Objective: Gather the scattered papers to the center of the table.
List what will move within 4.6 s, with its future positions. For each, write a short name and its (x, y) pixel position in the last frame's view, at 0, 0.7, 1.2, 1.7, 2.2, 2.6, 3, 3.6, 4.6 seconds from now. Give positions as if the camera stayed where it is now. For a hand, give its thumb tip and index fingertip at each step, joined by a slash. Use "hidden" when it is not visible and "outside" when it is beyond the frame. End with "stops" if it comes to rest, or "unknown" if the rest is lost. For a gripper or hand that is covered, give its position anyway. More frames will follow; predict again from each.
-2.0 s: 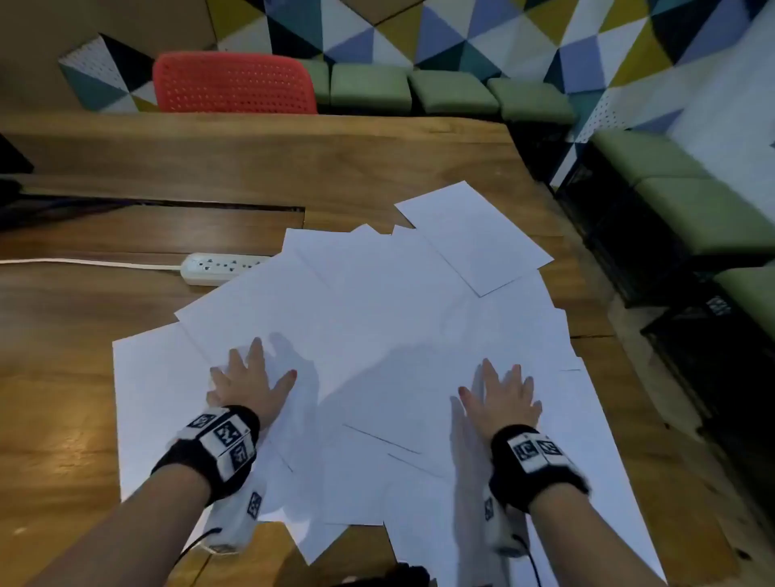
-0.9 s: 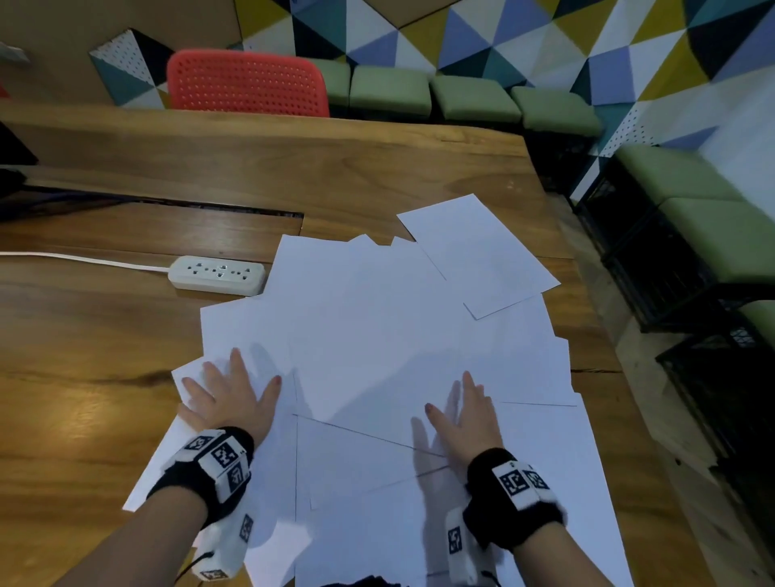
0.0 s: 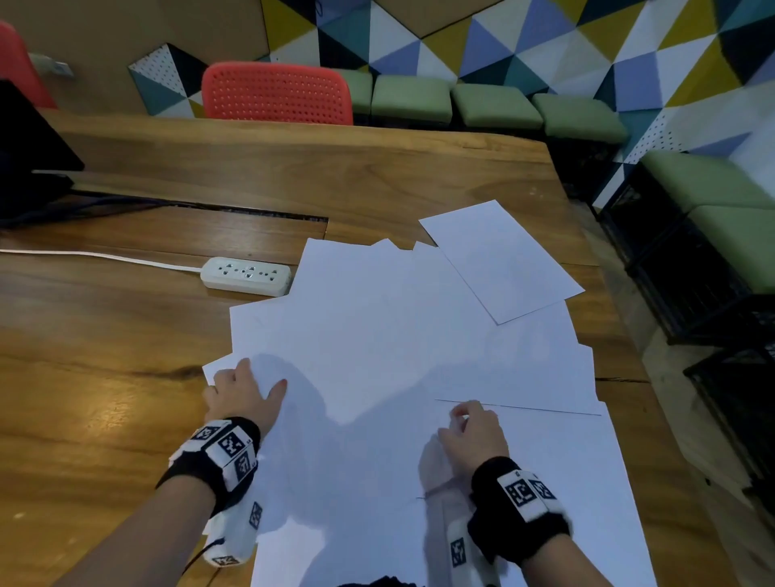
pile of white paper sheets: (381, 399) (367, 408) (379, 387) (389, 366) (390, 375) (396, 372) (394, 378) (397, 391) (380, 395)
single white paper sheet: (501, 261) (501, 261) (501, 261) (482, 274) (472, 300) (449, 336) (433, 345) hidden hidden
left hand: (280, 378)/(241, 361) (323, 410)/(290, 382) (294, 409)/(284, 388) (300, 398)/(287, 383) (299, 402)/(287, 386) (302, 399)/(287, 383) (308, 391)/(278, 362) (299, 415)/(283, 387) (295, 423)/(287, 383)
right hand: (444, 428)/(448, 416) (419, 456)/(419, 450) (476, 350)/(481, 331) (438, 355)/(467, 334) (485, 325)/(507, 306) (464, 361)/(483, 344) (467, 367)/(493, 346) (512, 411)/(553, 393) (460, 361)/(472, 330)

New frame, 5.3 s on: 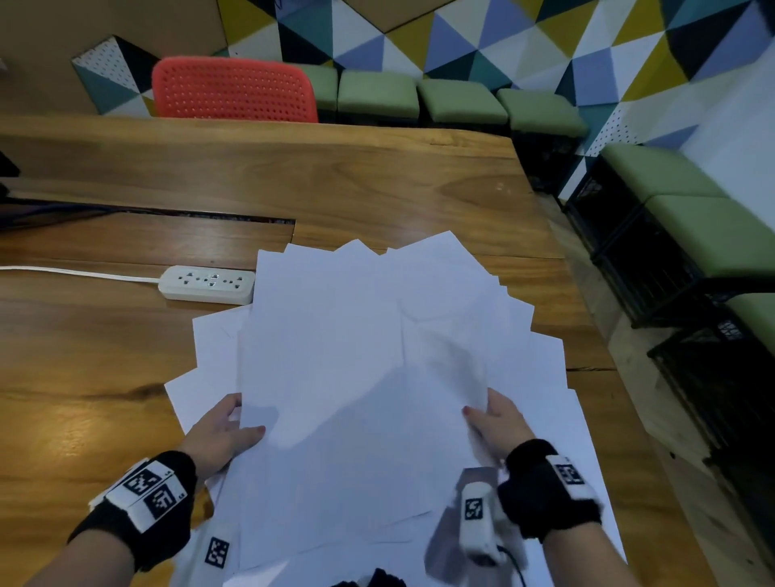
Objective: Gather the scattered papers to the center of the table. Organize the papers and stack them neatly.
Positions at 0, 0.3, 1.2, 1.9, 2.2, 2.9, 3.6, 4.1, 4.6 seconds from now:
left hand: (263, 432)/(259, 404) (280, 439)/(270, 407) (282, 432)/(261, 405) (271, 439)/(254, 406) (270, 439)/(253, 406) (282, 431)/(273, 413) (268, 435)/(275, 393) (293, 440)/(294, 421) (291, 430)/(295, 424)
right hand: (463, 408)/(457, 397) (437, 388)/(467, 363) (463, 392)/(472, 371) (480, 391)/(470, 393) (504, 378)/(504, 399) (443, 385)/(441, 383) (448, 343)/(461, 354) (414, 388)/(413, 382) (411, 407)/(420, 390)

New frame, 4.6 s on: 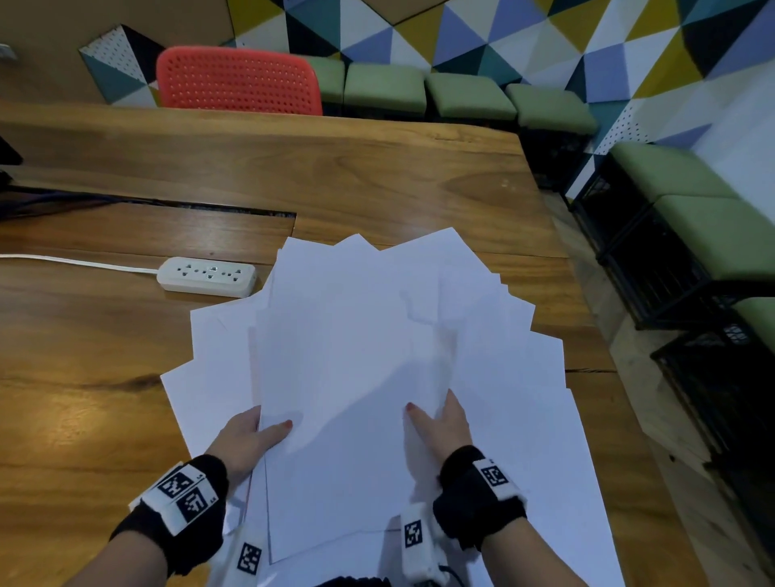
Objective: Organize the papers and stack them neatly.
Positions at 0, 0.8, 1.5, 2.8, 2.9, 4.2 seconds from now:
pile of white paper sheets: (354, 405) (356, 397) (358, 400) (398, 411) (398, 415) (373, 403)
left hand: (289, 424)/(293, 417) (308, 411)/(301, 371) (297, 407)/(295, 394) (287, 414)/(289, 388) (285, 414)/(288, 389) (281, 409)/(281, 388)
right hand: (410, 405)/(420, 388) (398, 400)/(418, 386) (429, 379)/(441, 382) (555, 469)/(604, 476) (542, 467)/(582, 475) (471, 441)/(503, 434)

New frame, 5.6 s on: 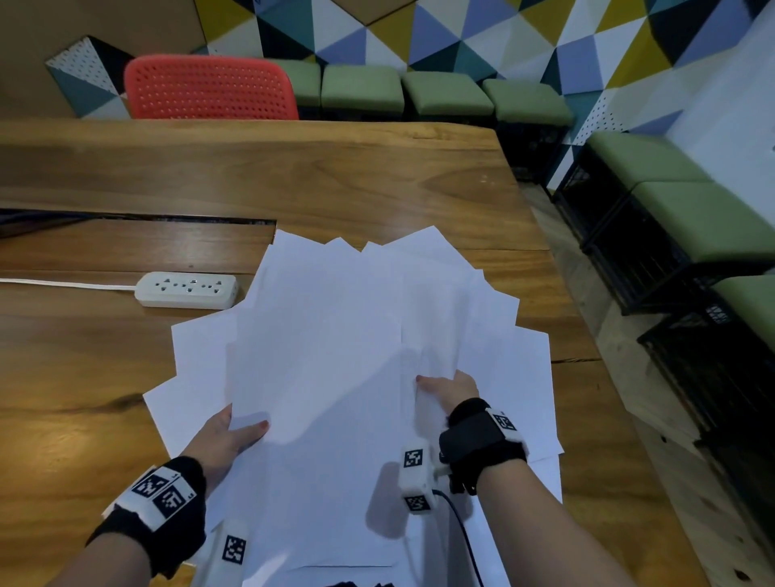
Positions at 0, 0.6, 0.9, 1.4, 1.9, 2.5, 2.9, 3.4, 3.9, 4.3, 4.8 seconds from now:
pile of white paper sheets: (345, 405) (349, 403) (351, 409) (344, 415) (362, 376) (355, 431) (357, 413) (367, 403) (374, 417) (381, 412) (387, 405)
left hand: (268, 422)/(268, 402) (263, 432)/(265, 408) (248, 429)/(250, 408) (227, 441)/(230, 421) (265, 439)/(258, 437) (274, 428)/(266, 408) (286, 416)/(274, 405) (312, 424)/(303, 396) (225, 407)/(161, 389) (242, 376)/(191, 363) (249, 354)/(205, 357)
right hand: (418, 378)/(425, 376) (424, 417)/(429, 408) (458, 409)/(474, 407) (463, 375)/(466, 367) (432, 368)/(427, 341) (420, 430)/(418, 416) (419, 403)/(419, 390) (409, 420)/(412, 402) (441, 434)/(444, 423) (434, 427)/(442, 421) (433, 424)/(440, 427)

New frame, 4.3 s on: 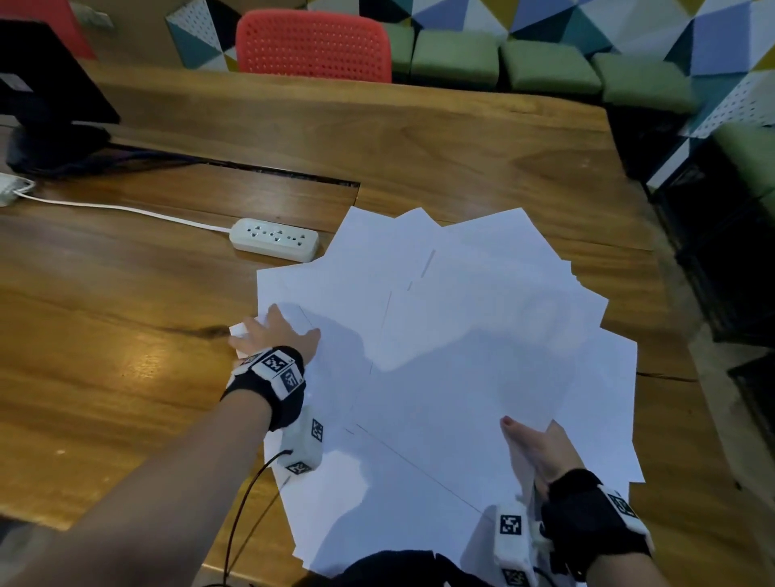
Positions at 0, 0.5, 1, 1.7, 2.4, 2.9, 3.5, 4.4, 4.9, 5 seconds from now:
pile of white paper sheets: (442, 387) (450, 382) (447, 384) (442, 384) (423, 354) (436, 376) (454, 382) (468, 372) (468, 374) (460, 371)
left hand: (314, 327)/(270, 307) (324, 308)/(283, 304) (325, 350)/(285, 322) (321, 333)/(304, 321) (241, 231)/(235, 214) (346, 329)/(344, 319) (403, 358)/(386, 328) (415, 236)/(415, 234) (394, 260)/(394, 252) (374, 294)/(376, 284)
right hand: (495, 413)/(502, 409) (499, 410)/(500, 415) (504, 419)/(519, 426) (502, 417)/(508, 413) (488, 407)/(518, 413) (504, 421)/(506, 419) (496, 422)/(494, 403) (485, 442)/(500, 406) (507, 427)/(521, 419) (513, 429)/(522, 420)

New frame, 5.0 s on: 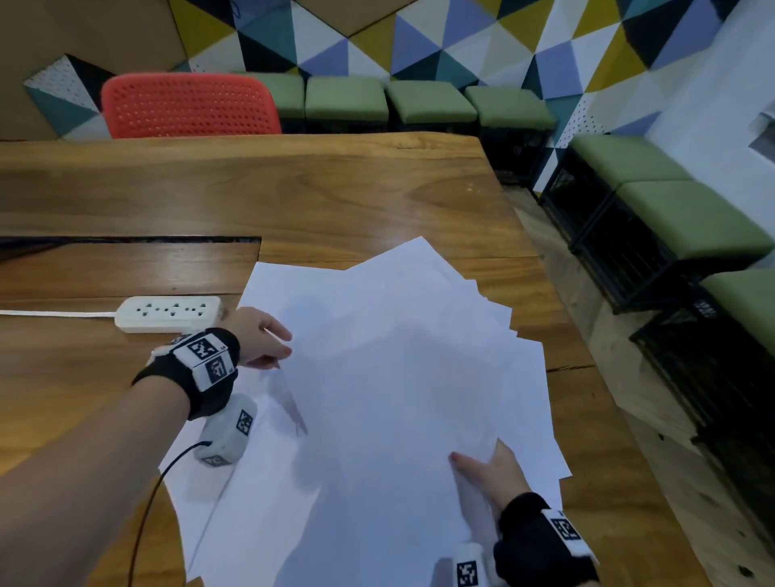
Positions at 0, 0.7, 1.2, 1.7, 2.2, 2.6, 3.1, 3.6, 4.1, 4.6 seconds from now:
pile of white paper sheets: (387, 411) (378, 432) (382, 432) (378, 425) (381, 416) (383, 413) (367, 393) (376, 438) (381, 433) (383, 442)
left hand: (287, 354)/(287, 343) (261, 425)/(260, 406) (226, 403)/(170, 393) (253, 413)/(219, 411) (227, 394)/(219, 371) (163, 336)/(161, 321) (229, 304)/(234, 291) (280, 441)/(280, 415) (277, 396)/(277, 378) (275, 406)/(274, 414)
right hand: (449, 456)/(456, 444) (433, 459)/(447, 439) (420, 460)/(447, 444) (436, 463)/(446, 448) (439, 461)/(453, 437) (436, 465)/(452, 446) (428, 467)/(439, 444) (439, 446)/(445, 440) (424, 474)/(445, 456) (417, 475)/(436, 455)

